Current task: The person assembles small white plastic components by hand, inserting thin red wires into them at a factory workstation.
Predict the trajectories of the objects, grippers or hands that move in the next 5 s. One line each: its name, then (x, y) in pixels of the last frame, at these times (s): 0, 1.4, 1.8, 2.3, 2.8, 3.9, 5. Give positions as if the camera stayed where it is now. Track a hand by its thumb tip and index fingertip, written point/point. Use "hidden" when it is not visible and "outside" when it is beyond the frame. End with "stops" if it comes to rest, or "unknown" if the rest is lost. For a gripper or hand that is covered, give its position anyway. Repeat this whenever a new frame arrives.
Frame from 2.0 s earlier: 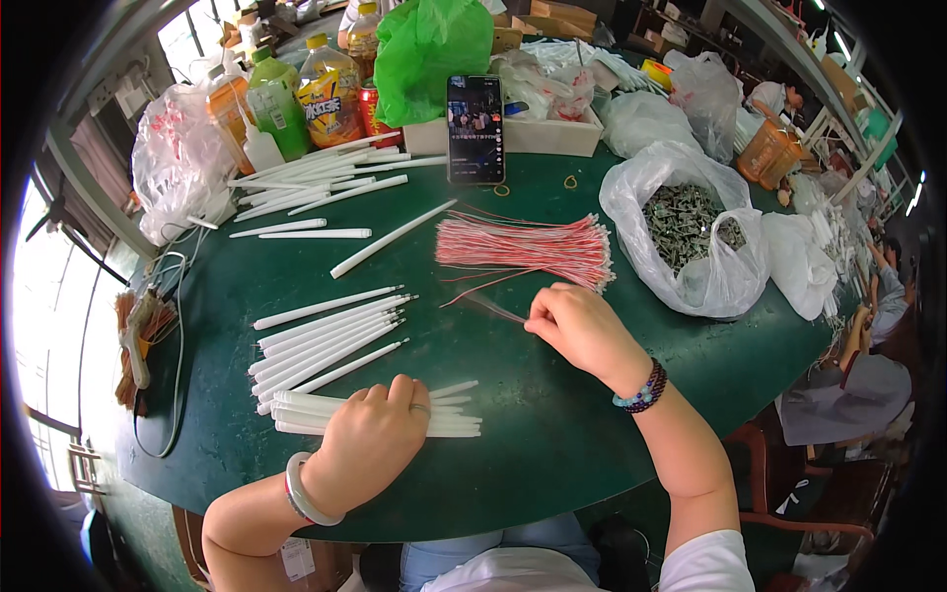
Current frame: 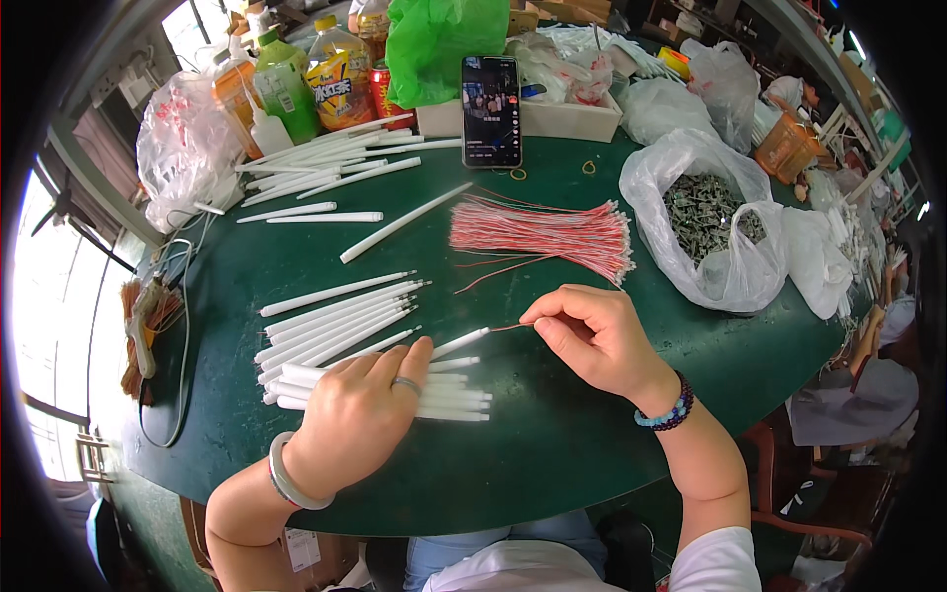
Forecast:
bunch of white plastic tubes: hidden (384, 396) (383, 392) (389, 398) (389, 400) (347, 384) (373, 403)
white plastic tube: hidden (412, 369) (407, 370) (412, 380) (422, 372) (365, 354) (354, 355)
thin red wire: (555, 317) (569, 321) (530, 333) (497, 355) (504, 346) hidden hidden
thin red wire: hidden hidden hidden hidden hidden (541, 255) (545, 349)
right hand: (539, 323)/(529, 321) (537, 336)/(525, 328) (546, 351)/(530, 319) (518, 359)/(507, 341) (513, 353)/(511, 338) (612, 246)/(619, 241) (507, 381)/(507, 345)

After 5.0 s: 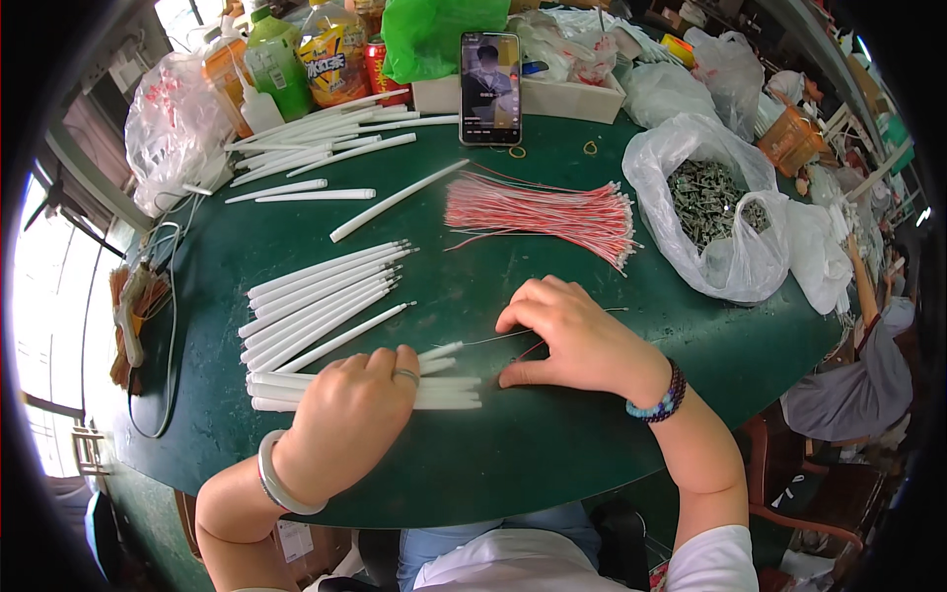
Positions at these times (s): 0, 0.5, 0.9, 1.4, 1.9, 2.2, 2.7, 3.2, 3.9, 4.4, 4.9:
bunch of white plastic tubes: (364, 389) (365, 386) (372, 389) (373, 388) (372, 388) (375, 390) (381, 396) (384, 395) (377, 389) (375, 388) (381, 398)
white plastic tube: (385, 370) (387, 363) (396, 361) (395, 358) (394, 359) (398, 365) (404, 369) (405, 374) (399, 373) (404, 361) (414, 367)
thin red wire: (545, 333) (536, 310) (549, 321) (553, 326) (559, 328) (567, 324) (558, 333) (553, 341) (499, 341) (497, 336) (494, 349)
left hand: (383, 395)/(396, 359) (382, 387)/(404, 334) (392, 388)/(416, 331) (384, 386)/(416, 335) (392, 388)/(418, 332) (396, 392)/(424, 341) (404, 399)/(433, 346) (400, 399)/(436, 348) (395, 392)/(429, 344) (402, 394)/(425, 341) (409, 403)/(437, 348)
right hand: (504, 366)/(505, 328) (518, 319)/(519, 303) (524, 324)/(506, 316) (523, 333)/(504, 324) (521, 336)/(503, 329) (516, 341)/(509, 332) (500, 351)/(506, 345) (495, 369)/(479, 325) (506, 353)/(486, 319) (504, 348)/(497, 323) (505, 356)/(509, 345)

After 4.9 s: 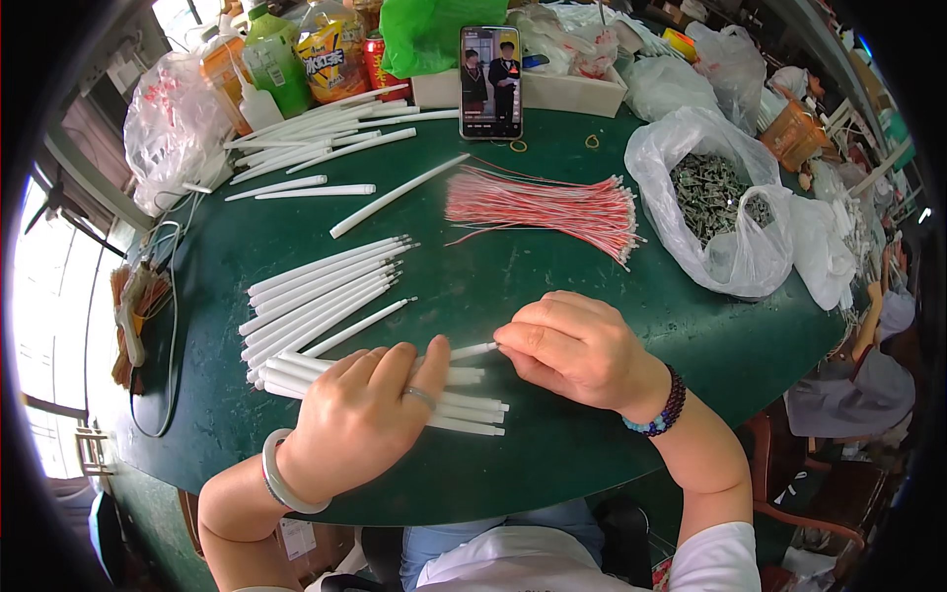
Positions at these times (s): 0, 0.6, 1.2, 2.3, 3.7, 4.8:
bunch of white plastic tubes: (382, 395) (337, 367) (305, 336) (364, 383) (375, 378) (383, 383)
white plastic tube: (414, 364) (350, 344) (307, 319) (308, 328) stops
thin red wire: hidden (533, 253) (535, 253) (536, 251) (538, 292) (539, 323)
left hand: (410, 400)/(438, 344) (363, 358)/(365, 335) (333, 328)/(335, 304) (388, 385)/(408, 337) (389, 381)/(422, 320) (403, 381)/(430, 319)
right hand: (506, 352)/(511, 341) (604, 226)/(612, 224) (627, 233)/(627, 225) (567, 248)/(571, 245) (515, 320)/(511, 283) (505, 332)/(490, 323)

